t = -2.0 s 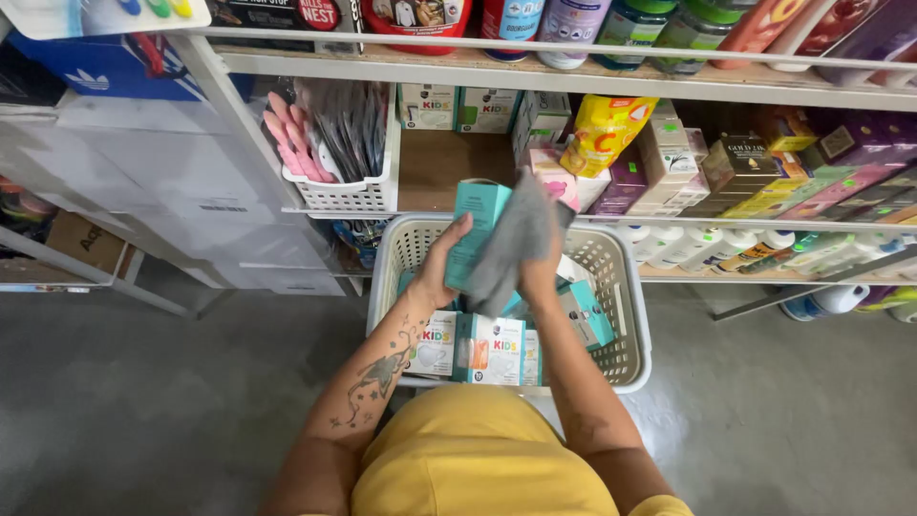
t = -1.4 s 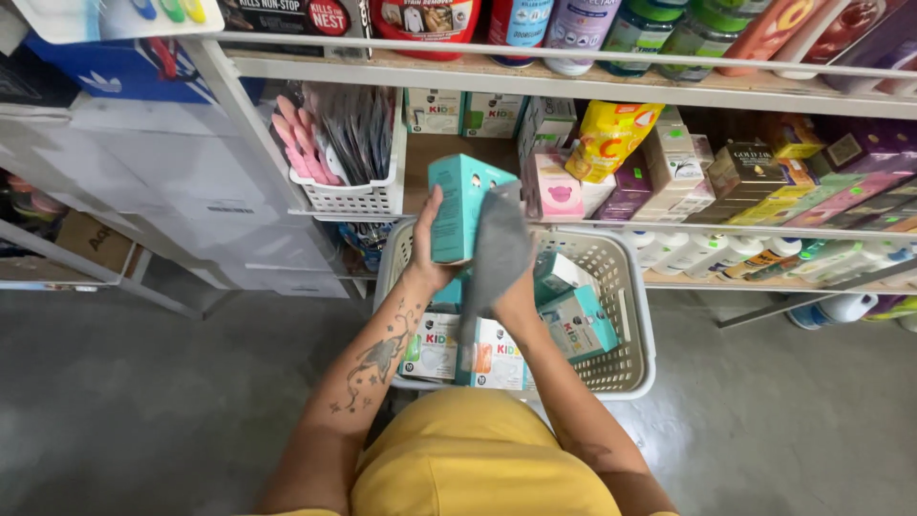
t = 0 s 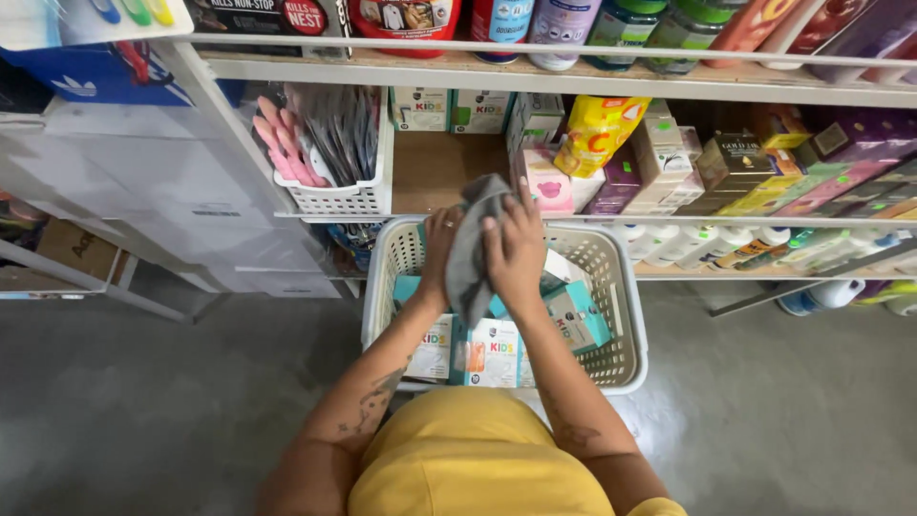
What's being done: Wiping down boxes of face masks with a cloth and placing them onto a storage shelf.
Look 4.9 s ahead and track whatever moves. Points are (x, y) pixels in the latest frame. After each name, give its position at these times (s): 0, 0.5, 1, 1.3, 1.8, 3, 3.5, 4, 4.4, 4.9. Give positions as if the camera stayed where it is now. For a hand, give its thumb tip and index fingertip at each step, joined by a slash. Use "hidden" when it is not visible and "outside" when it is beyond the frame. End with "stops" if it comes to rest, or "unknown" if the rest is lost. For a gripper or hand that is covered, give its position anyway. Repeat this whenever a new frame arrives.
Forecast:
gray cleaning cloth: (473, 247) (498, 233) (528, 209) (523, 229) (546, 226) (513, 237) (519, 234) (507, 225) (512, 251) (506, 217)
teal and white KIDS mask box with purple picture: (461, 244) (475, 196) (476, 192) (482, 190) (489, 235) (474, 261) (474, 270) (466, 240) (487, 211) (493, 207)
left hand: (467, 242)/(473, 217) (468, 195)/(437, 189) (445, 183)/(454, 191) (443, 179)/(460, 187) (469, 200)/(476, 229) (474, 217)/(480, 183) (496, 252)/(472, 166) (441, 198)/(468, 159) (443, 181)/(422, 166) (498, 228)/(475, 192)
right hand: (485, 220)/(489, 212) (460, 241)/(468, 210) (543, 199)/(553, 177) (529, 232)/(540, 210) (542, 220)/(531, 204) (502, 250)/(506, 236) (520, 228)/(519, 216) (516, 236)/(522, 216) (491, 249)/(531, 204) (522, 232)/(520, 201)

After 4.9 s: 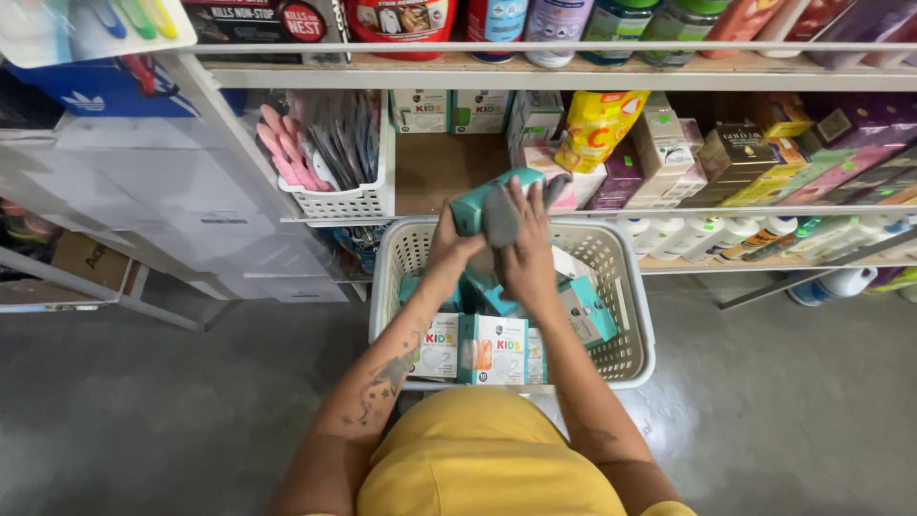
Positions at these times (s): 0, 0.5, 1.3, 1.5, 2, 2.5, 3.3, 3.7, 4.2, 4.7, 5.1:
gray cleaning cloth: (503, 219) (554, 219) (479, 254) (548, 236) (501, 220) (490, 238) (535, 240) (499, 249) (498, 227) (526, 245) (565, 224)
teal and white KIDS mask box with purple picture: (490, 209) (499, 207) (479, 177) (499, 196) (486, 237) (476, 251) (498, 243) (476, 236) (469, 249) (494, 207) (482, 203)
left hand: (495, 230)/(472, 195) (499, 242)/(471, 195) (439, 178)/(453, 183) (453, 192)/(473, 196) (503, 253)/(484, 201) (506, 250)/(482, 205) (450, 217)/(478, 194) (473, 219)/(483, 210) (458, 211)/(483, 220) (447, 189)/(438, 196) (476, 204)/(445, 193)
right hand: (519, 234)/(517, 204) (577, 210)/(582, 175) (507, 235)/(526, 203) (561, 215)/(574, 191) (499, 227)/(498, 201) (517, 208)/(518, 193) (525, 234)/(518, 221) (515, 213)/(525, 183) (507, 204)/(506, 170) (517, 249)/(568, 206) (564, 221)/(586, 207)

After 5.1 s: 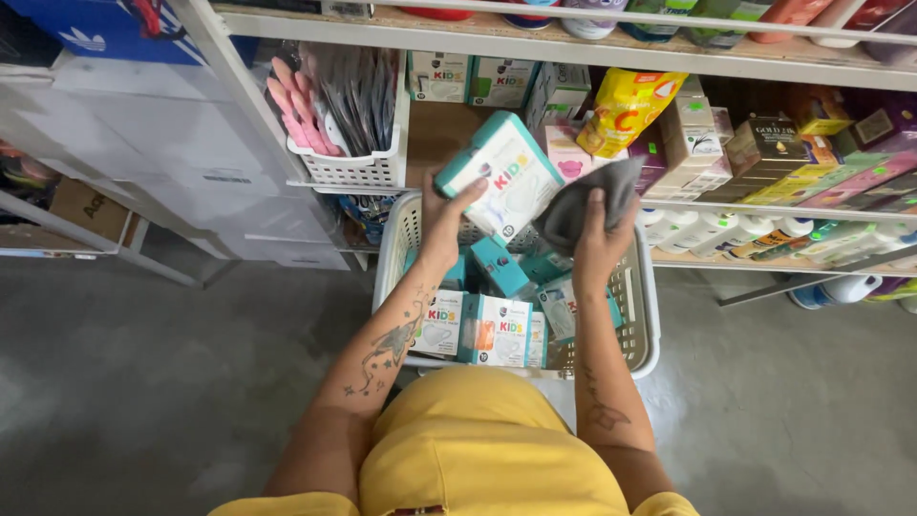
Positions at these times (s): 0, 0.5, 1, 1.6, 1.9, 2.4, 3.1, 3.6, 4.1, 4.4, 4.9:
gray cleaning cloth: (585, 205) (503, 198) (551, 204) (554, 214) (519, 219) (515, 221) (588, 213) (527, 200) (530, 234) (505, 166) (467, 156)
teal and white KIDS mask box with purple picture: (500, 178) (493, 205) (498, 215) (504, 214) (489, 217) (485, 206) (499, 162) (510, 191) (500, 204) (465, 136) (442, 112)
left hand: (494, 179)/(461, 165) (504, 231)/(494, 221) (477, 175)/(463, 165) (492, 204)/(504, 197) (493, 192)/(508, 203) (473, 181)/(495, 190) (489, 182)/(473, 158) (526, 248)/(516, 206) (482, 239)/(463, 181) (463, 149)/(421, 127) (427, 106)/(431, 136)
right hand: (585, 202)/(608, 188) (508, 212)/(516, 177) (527, 213)/(557, 173) (562, 178)/(564, 141) (542, 182)/(556, 155) (520, 202)/(526, 164) (598, 201)/(622, 182) (529, 193)/(551, 149) (500, 234)/(538, 168) (493, 167)/(512, 106) (460, 142)/(482, 106)

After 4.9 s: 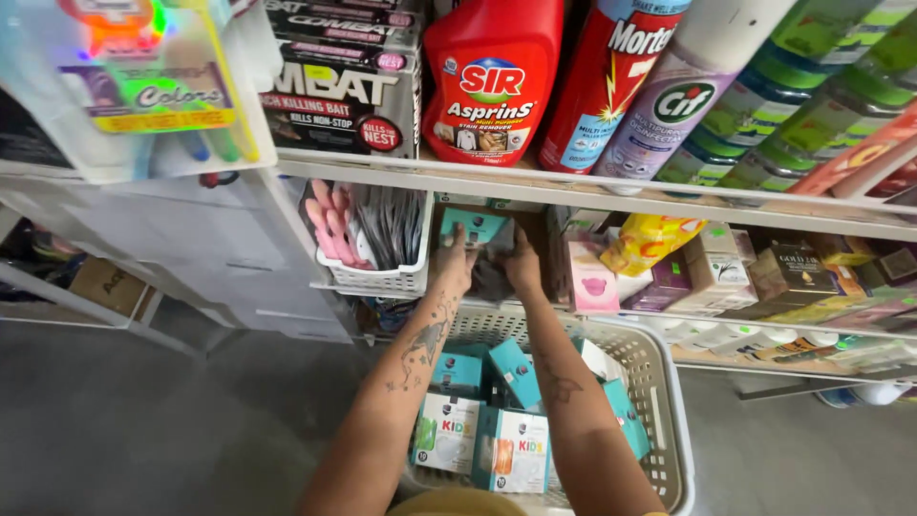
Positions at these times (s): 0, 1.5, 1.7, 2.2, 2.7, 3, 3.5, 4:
gray cleaning cloth: (494, 268) (527, 348) (516, 367) (558, 397) (517, 365) (526, 351) (568, 367) (614, 408)
teal and white KIDS mask box with purple picture: (474, 231) (471, 210) stops
teal and white KIDS mask box with green picture: (514, 374) hidden hidden (513, 372) (501, 379) (491, 367) (524, 351) (540, 377)
left hand: (459, 223)/(460, 245) (512, 418)/(501, 387) (495, 429)/(497, 406) (503, 391)/(486, 361) (519, 404)/(503, 357) (496, 364)/(466, 329) (486, 352)/(480, 348) (532, 391)/(538, 385)
right hand: (489, 255)/(511, 222) (510, 375)/(528, 343) (517, 388)/(532, 348) (531, 380)/(539, 375) (523, 363)/(526, 348) (532, 341)/(535, 317) (570, 354)/(581, 327) (627, 410)/(619, 369)

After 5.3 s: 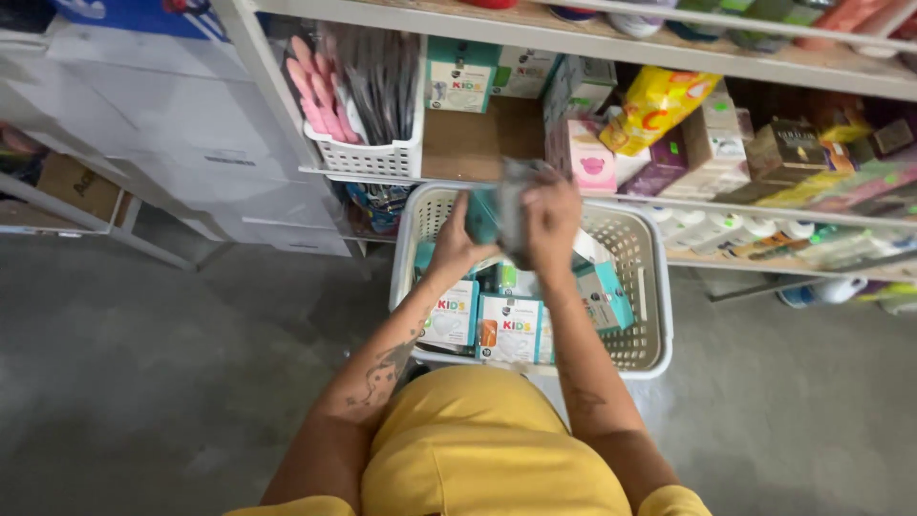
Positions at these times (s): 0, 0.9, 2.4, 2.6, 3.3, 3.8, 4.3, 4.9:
gray cleaning cloth: (517, 208) (504, 203) (530, 214) (499, 184) (558, 233) (563, 212) (528, 210) (593, 176)
teal and white KIDS mask box with green picture: (487, 218) (476, 181) (486, 244) (473, 226) (525, 196) (515, 200) (497, 220) (507, 206)
left hand: (510, 249)/(484, 192) (468, 182)/(439, 171) (494, 234)/(501, 211) (482, 213)/(496, 209) (482, 172)/(482, 175) (523, 221)/(493, 182) (517, 234)/(484, 147) (491, 188)/(450, 165)
right hand: (527, 195)/(526, 188) (489, 223)/(509, 181) (530, 173)/(525, 177) (493, 214)/(486, 184) (522, 231)/(579, 180) (576, 209)/(573, 187) (532, 204)/(539, 174) (583, 182)/(614, 166)

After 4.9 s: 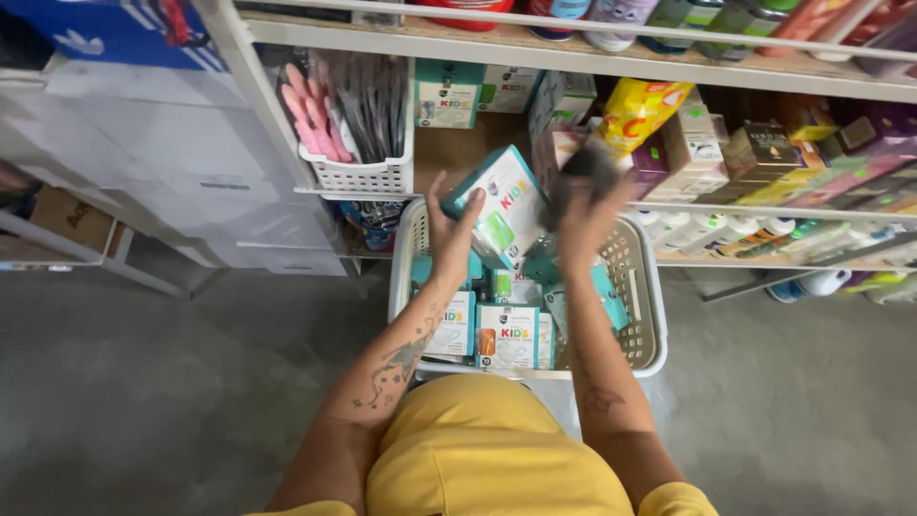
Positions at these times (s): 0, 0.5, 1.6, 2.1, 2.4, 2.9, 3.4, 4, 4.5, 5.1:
gray cleaning cloth: (580, 179) (503, 183) (526, 218) (533, 199) (503, 200) (520, 208) (530, 187) (575, 204) (507, 253) (522, 179)
teal and white KIDS mask box with green picture: (500, 208) (497, 195) (501, 188) (488, 212) (481, 211) (484, 194) (497, 250) (520, 224) (488, 198) (493, 209)
left hand: (485, 191)/(444, 172) (483, 178)/(455, 159) (527, 198)/(469, 145) (474, 184)/(497, 188) (473, 190)/(501, 194) (470, 164)/(498, 181) (505, 255)/(502, 162) (494, 202)/(488, 165) (498, 206)/(468, 168) (511, 229)/(483, 176)
right hand: (572, 185)/(600, 169) (489, 212)/(503, 180) (509, 222)/(534, 177) (527, 189)/(544, 159) (503, 197)/(515, 156) (522, 215)/(526, 192) (539, 199)/(532, 202) (561, 201)/(563, 186) (510, 250)/(500, 239) (532, 185)/(525, 166)

